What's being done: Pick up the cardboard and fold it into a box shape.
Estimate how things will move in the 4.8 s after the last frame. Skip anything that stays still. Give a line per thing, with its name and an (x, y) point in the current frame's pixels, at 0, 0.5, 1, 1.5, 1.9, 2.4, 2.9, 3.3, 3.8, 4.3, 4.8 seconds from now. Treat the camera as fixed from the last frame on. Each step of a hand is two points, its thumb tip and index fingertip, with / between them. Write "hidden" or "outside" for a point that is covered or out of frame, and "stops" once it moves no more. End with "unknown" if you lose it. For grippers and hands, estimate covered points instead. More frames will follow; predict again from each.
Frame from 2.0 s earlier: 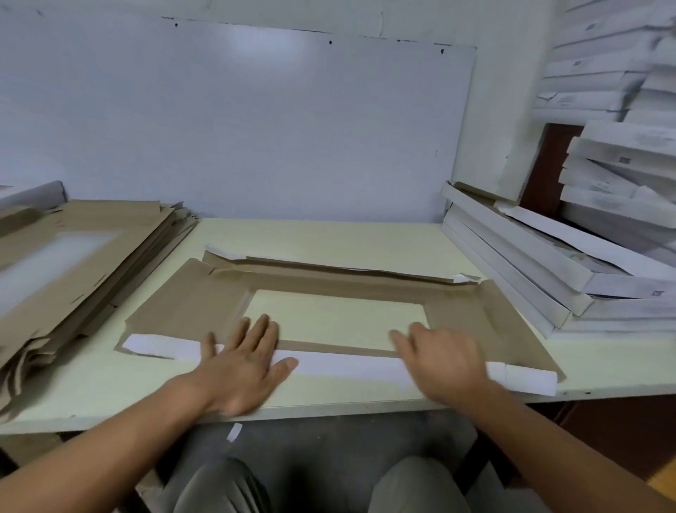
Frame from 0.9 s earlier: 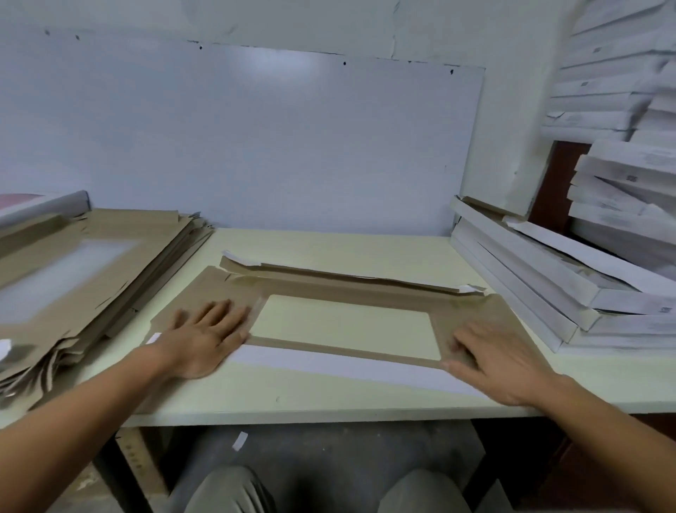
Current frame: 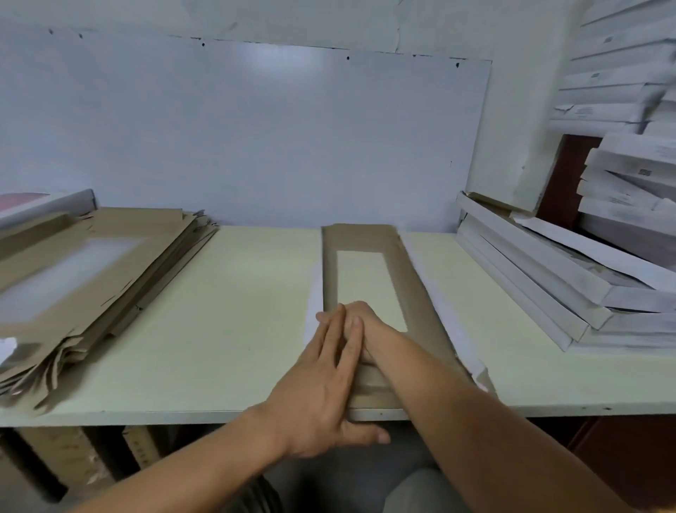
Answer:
windowed brown and white cardboard box: (369, 288) (376, 293) (369, 295) (372, 295) (374, 293) (370, 291) (332, 303) (329, 274) (345, 279) (348, 281) (350, 282)
left hand: (387, 429)/(354, 315) (326, 355)/(291, 359) (327, 395)/(336, 354) (310, 348)/(300, 355) (338, 352)/(332, 349) (357, 367)/(378, 341) (181, 312)/(215, 303) (374, 393)/(371, 357) (340, 394)/(311, 374) (364, 394)/(362, 348) (340, 383)/(319, 354)
right hand: (328, 315)/(316, 322) (362, 372)/(370, 382) (363, 407)/(367, 351) (389, 371)/(396, 380) (355, 365)/(363, 332) (390, 342)/(398, 357) (461, 317)/(447, 323) (329, 320)/(330, 326) (395, 399)/(370, 342) (391, 347)/(373, 326) (408, 368)/(411, 329)

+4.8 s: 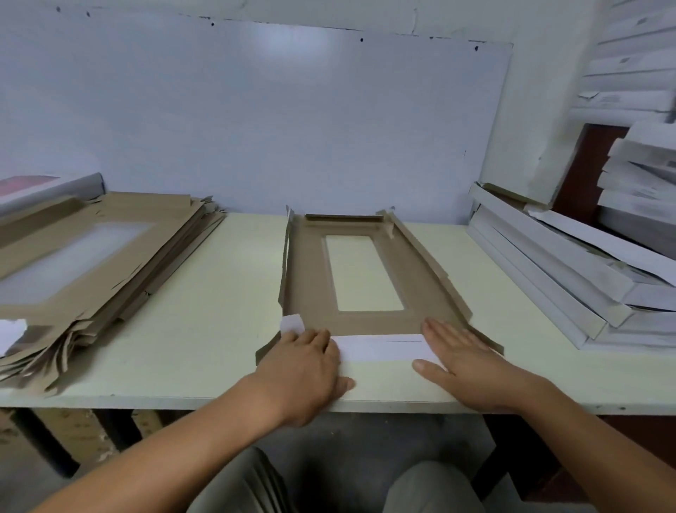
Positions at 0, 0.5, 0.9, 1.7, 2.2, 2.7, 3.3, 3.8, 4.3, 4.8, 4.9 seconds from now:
windowed brown and white cardboard box: (360, 272) (364, 274) (365, 273) (367, 275) (370, 276) stops
left hand: (348, 373)/(327, 343) (334, 321)/(346, 311) (372, 380)/(323, 341) (275, 348)/(309, 322) (290, 393)/(321, 338) (295, 376)/(313, 346) (314, 316)/(305, 291) (314, 319)/(312, 300) (301, 340)/(323, 349) (322, 335)/(310, 341) (326, 339)/(320, 340)
right hand: (418, 360)/(421, 321) (391, 320)/(375, 322) (389, 340)/(398, 309) (354, 328)/(350, 332) (354, 367)/(358, 362) (355, 410)/(339, 369) (462, 293)/(474, 289) (457, 321)/(451, 299) (454, 317)/(446, 336) (444, 351)/(443, 349) (445, 351)/(435, 347)

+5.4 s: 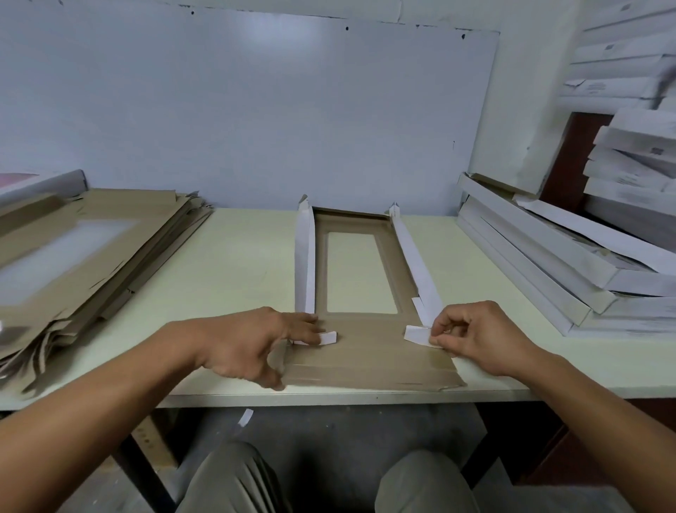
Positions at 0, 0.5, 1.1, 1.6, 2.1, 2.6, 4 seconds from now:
windowed brown and white cardboard box: (358, 273) (357, 272) (356, 274) (358, 275) (354, 278) (351, 292) (348, 271)
left hand: (284, 376)/(325, 338) (311, 307)/(302, 315) (314, 313)/(322, 306) (312, 312)/(316, 324) (338, 342)/(328, 348) (267, 364)/(280, 358) (290, 335)/(302, 344)
right hand: (433, 341)/(436, 341) (429, 319)/(467, 330) (418, 314)/(414, 311) (413, 341)/(431, 346) (404, 343)/(444, 347) (398, 355)/(386, 338) (380, 358)/(376, 346)

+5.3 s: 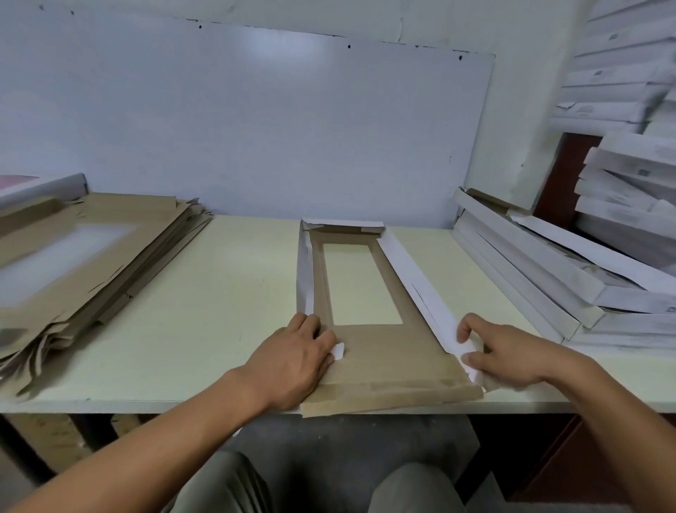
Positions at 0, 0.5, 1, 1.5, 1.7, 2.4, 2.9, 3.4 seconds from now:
left hand: (334, 349)/(322, 346) (334, 360)/(326, 359) (339, 345)/(321, 359) (324, 314)/(314, 333) (313, 317)/(312, 329) (339, 346)/(326, 358) (352, 337)/(339, 357) (374, 344)/(367, 366)
right hand: (464, 355)/(465, 345) (463, 371)/(459, 366) (444, 318)/(451, 354) (438, 329)/(438, 331) (432, 345)/(436, 316) (425, 354)/(434, 361) (423, 316)/(428, 314) (404, 308)/(402, 316)

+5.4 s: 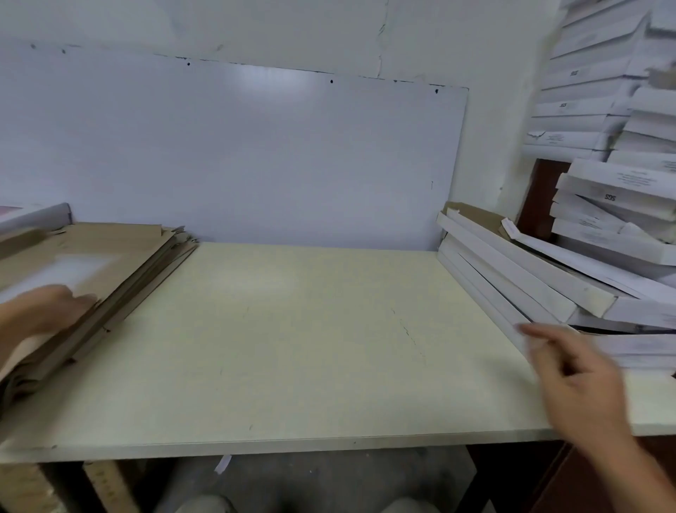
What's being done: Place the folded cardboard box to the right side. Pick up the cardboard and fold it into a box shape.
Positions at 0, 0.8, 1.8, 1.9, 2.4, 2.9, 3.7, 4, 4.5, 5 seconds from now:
flat windowed cardboard box blank: (48, 282) outside (9, 260) (56, 248) (286, 326) (298, 328) (302, 328) (297, 327) stops
left hand: (89, 295)/(56, 313) (89, 292)/(66, 316) (45, 260)/(48, 265) (86, 264)/(89, 264) (242, 399)/(235, 401) (172, 370)/(155, 377) (200, 409)/(215, 355) (181, 385)/(191, 367) (204, 357)/(217, 343) (227, 356)/(225, 325)
right hand: (539, 342)/(524, 333) (419, 385)/(415, 354) (417, 390)/(413, 359) (416, 389)/(413, 358) (404, 390)/(396, 348) (397, 368)/(385, 346) (400, 382)/(409, 345) (421, 387)/(409, 351) (382, 352)/(372, 337) (384, 357)/(392, 329)

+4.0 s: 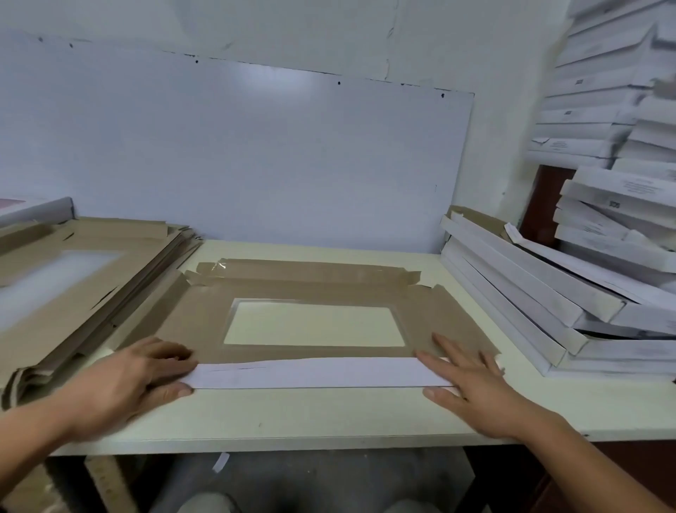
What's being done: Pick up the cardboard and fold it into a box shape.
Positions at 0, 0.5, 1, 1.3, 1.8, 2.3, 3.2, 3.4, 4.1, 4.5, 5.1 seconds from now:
left hand: (191, 381)/(199, 363) (212, 353)/(223, 339) (236, 353)/(232, 322) (226, 339)/(227, 304) (363, 485)/(368, 458) (226, 409)/(249, 418) (282, 419)/(281, 357) (199, 386)/(202, 339) (207, 329)/(199, 335) (302, 356)/(300, 328) (221, 332)/(228, 288)
right hand: (427, 387)/(415, 352) (388, 352)/(378, 338) (390, 357)/(397, 330) (426, 371)/(439, 376) (274, 375)/(275, 388) (410, 337)/(380, 331) (354, 375)/(348, 341) (407, 374)/(404, 337) (381, 351)/(369, 332) (297, 368)/(305, 334) (435, 358)/(450, 364)

